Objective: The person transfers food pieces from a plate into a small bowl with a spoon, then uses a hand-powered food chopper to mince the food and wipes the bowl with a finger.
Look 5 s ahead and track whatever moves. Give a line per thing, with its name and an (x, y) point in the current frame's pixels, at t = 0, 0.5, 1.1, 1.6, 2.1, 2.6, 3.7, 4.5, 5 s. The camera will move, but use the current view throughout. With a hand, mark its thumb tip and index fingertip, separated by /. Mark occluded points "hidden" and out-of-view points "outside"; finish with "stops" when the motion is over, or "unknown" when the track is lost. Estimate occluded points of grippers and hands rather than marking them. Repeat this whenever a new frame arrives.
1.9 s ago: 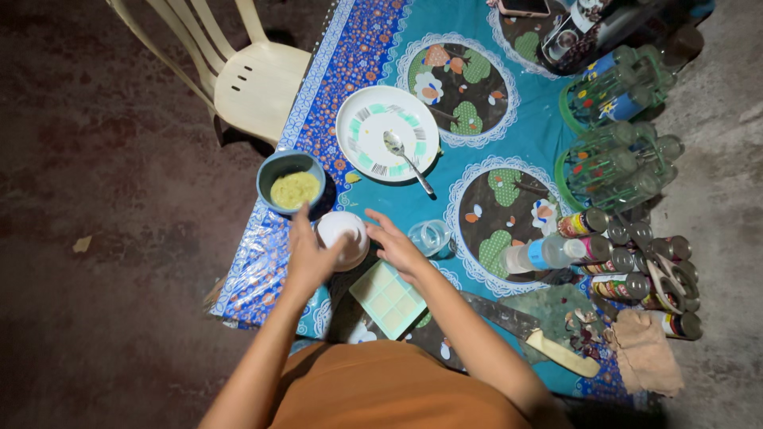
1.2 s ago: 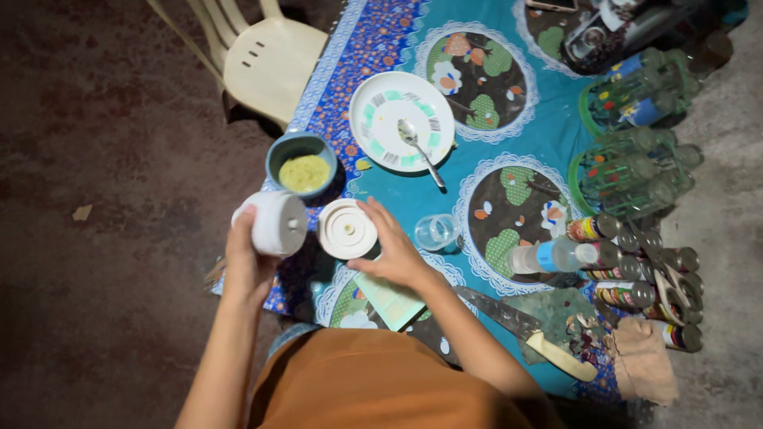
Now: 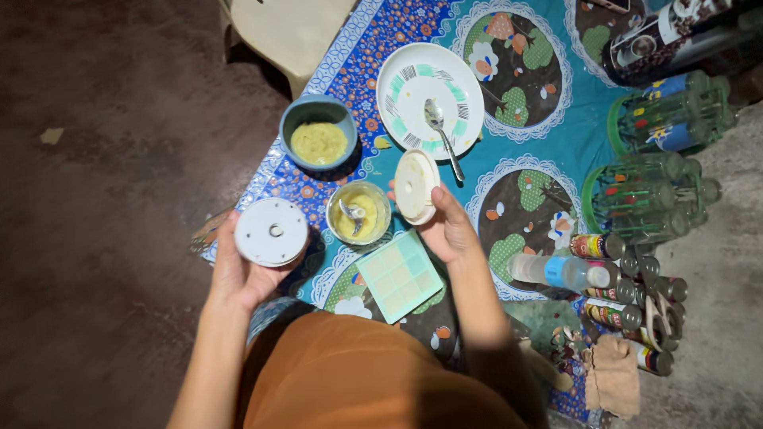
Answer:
white chopper motor top: (272, 232) (271, 233) (216, 243) (217, 239) (342, 171) (252, 161) (220, 216) (242, 211) (243, 211)
round cream chopper lid: (416, 186) (420, 184) (351, 233) (293, 237) (303, 245) stops
metal spoon: (442, 135) (442, 135) (442, 135) (442, 135) (442, 135) (473, 136) (400, 210) (368, 200) (369, 191)
left hand: (233, 211)/(276, 208) (229, 207)/(270, 206) (163, 233)/(218, 212) (167, 223)/(219, 211) (309, 141)/(351, 148) (194, 145)/(247, 136) (160, 200)/(217, 190) (188, 187)/(248, 185) (190, 187)/(248, 184)
right hand: (436, 190)/(408, 167) (440, 192)/(415, 165) (397, 203)/(325, 214) (330, 234)/(290, 257) (461, 170)/(477, 169) (510, 167)/(509, 165) (420, 239)/(423, 227) (401, 215)/(386, 210) (405, 205)/(394, 205)

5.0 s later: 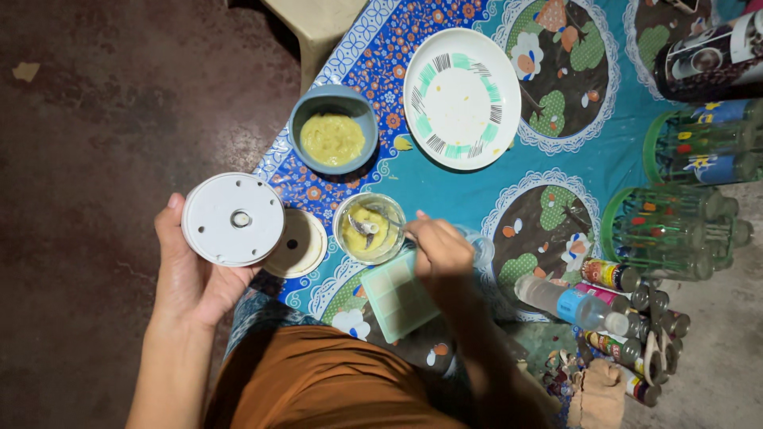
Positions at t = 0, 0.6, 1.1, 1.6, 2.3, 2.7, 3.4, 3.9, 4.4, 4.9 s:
white chopper motor top: (234, 219) (243, 215) (246, 217) (252, 221) (250, 219) (254, 217) (264, 210) (276, 211) (281, 214) (289, 210)
metal spoon: (387, 223) (386, 223) (371, 220) (377, 218) (381, 209) (380, 216) (405, 236) (408, 250) (404, 249) (403, 243)
left hand: (170, 190)/(242, 186) (182, 185)/(250, 182) (187, 187)/(253, 183) (194, 189)/(252, 186) (194, 187)/(257, 187) (198, 186)/(261, 184) (212, 177)/(275, 180) (226, 176)/(287, 182) (233, 178)/(292, 184) (242, 172)/(300, 179)
right hand: (422, 231)/(410, 230) (420, 214)/(431, 238) (404, 198)/(416, 220) (404, 219)/(405, 223) (420, 210)/(417, 212) (417, 223)/(406, 221) (448, 265)/(438, 261) (437, 284)/(433, 273) (433, 283)/(431, 270) (429, 278)/(425, 267)

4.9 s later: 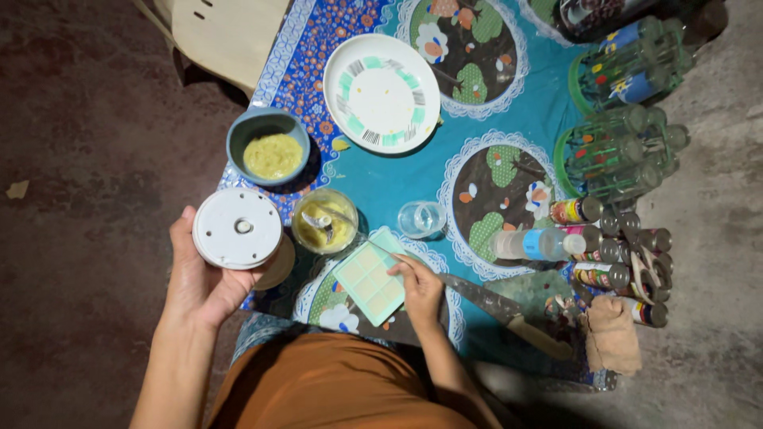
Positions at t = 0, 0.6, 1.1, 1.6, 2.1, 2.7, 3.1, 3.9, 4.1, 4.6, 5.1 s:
white chopper motor top: (238, 229) (309, 176) (265, 181) (176, 248) (161, 264) (168, 256) (190, 250) (194, 252) (194, 251) (208, 245) (153, 252)
metal spoon: (364, 237) (404, 147) (392, 144) stops
small clear plastic cup: (422, 219) (422, 219) (422, 219) (392, 213) (365, 211) (360, 211) (361, 212) (345, 205) (344, 204) (391, 197) (378, 211)
left hand: (184, 205)/(243, 201) (270, 148)/(321, 153) (215, 152)/(274, 150) (107, 243)/(171, 215) (86, 265)/(157, 232) (96, 254)/(172, 223) (124, 244)/(193, 219) (128, 246)/(197, 220) (127, 246)/(197, 220) (145, 237)/(208, 215) (80, 253)/(149, 221)
right hand: (402, 264)/(396, 256) (439, 167)/(429, 170) (424, 247)/(430, 198) (391, 236)/(383, 192) (374, 234)/(350, 199) (375, 232)/(345, 201) (375, 234)/(345, 203) (368, 223)/(331, 194) (366, 223)/(330, 193) (379, 218)/(395, 177) (412, 234)/(418, 206)

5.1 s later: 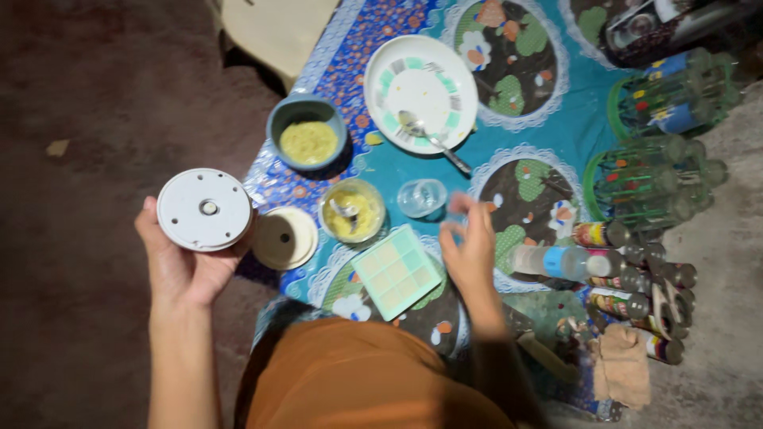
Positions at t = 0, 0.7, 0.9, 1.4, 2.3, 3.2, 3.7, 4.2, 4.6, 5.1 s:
white chopper motor top: (205, 210) (213, 210) (215, 213) (192, 189) (358, 201) (361, 206) (361, 206) (379, 200) (375, 209) (356, 211)
round cream chopper lid: (284, 238) (283, 239) (286, 240) (343, 215) hidden (333, 209) stops
left hand: (143, 200)/(204, 181) (168, 193)/(216, 186) (173, 193)/(225, 189) (133, 164)/(189, 159) (371, 233)/(342, 156) (352, 249)/(318, 165) (356, 244)/(324, 166) (349, 247)/(338, 175) (357, 245)/(340, 182) (355, 243)/(338, 184)
right hand: (444, 228)/(454, 200) (313, 260)/(306, 253) (317, 254)/(306, 255) (336, 252)/(338, 237) (407, 244)/(411, 225) (355, 233)/(374, 177) (347, 229)/(380, 182) (381, 228)/(399, 173) (362, 221)/(401, 190) (339, 226)/(385, 191)

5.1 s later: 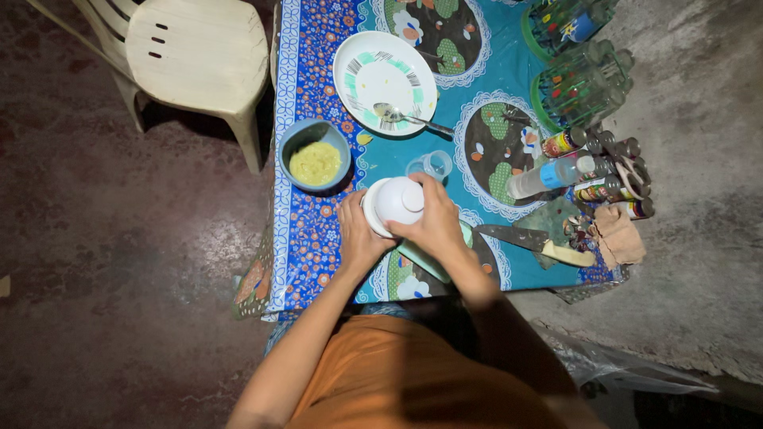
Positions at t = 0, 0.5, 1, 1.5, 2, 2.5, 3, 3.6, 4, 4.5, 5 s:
white chopper motor top: (398, 203) (392, 206) (398, 208) (404, 205) (404, 204) (402, 205) (399, 206) (391, 213) stops
left hand: (397, 233)/(363, 190) (398, 237)/(364, 193) (400, 242)/(365, 197) (365, 258)/(326, 210) (349, 247)/(326, 208) (372, 231)/(340, 203) (413, 204)/(355, 185) (392, 203)/(345, 192) (385, 206)/(339, 196) (383, 207)/(331, 200) (383, 208)/(331, 199)
right hand: (389, 223)/(415, 175) (395, 231)/(403, 176) (412, 203)/(414, 173) (422, 198)/(417, 184) (424, 197)/(413, 182) (421, 199)/(420, 184) (416, 203)/(420, 188) (404, 204)/(414, 188) stops

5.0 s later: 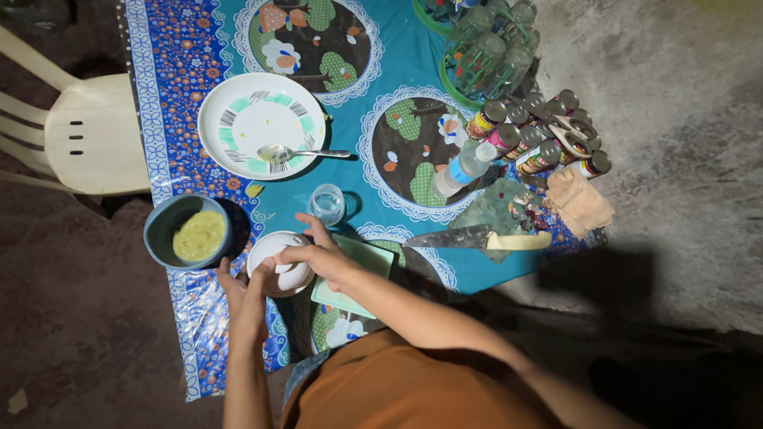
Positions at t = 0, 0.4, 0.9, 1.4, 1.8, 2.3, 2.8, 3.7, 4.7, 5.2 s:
white chopper motor top: (283, 263) (284, 262) (286, 262) (281, 261) (278, 259) (288, 255) (300, 247) stops
left hand: (265, 262)/(223, 260) (266, 262)/(224, 258) (270, 261)/(229, 258) (274, 260)/(229, 256) (270, 257)/(252, 243) (280, 252)/(252, 241) (292, 244)/(237, 239) (245, 284)/(233, 273) (292, 244)/(244, 246) (292, 243)/(235, 245)
right hand: (284, 257)/(299, 215) (285, 257)/(304, 209) (290, 257)/(305, 214) (318, 290)/(276, 214) (304, 283)/(272, 220) (311, 277)/(280, 216) (306, 235)/(288, 196) (302, 229)/(287, 189) (302, 229)/(289, 189) (314, 238)/(296, 202)

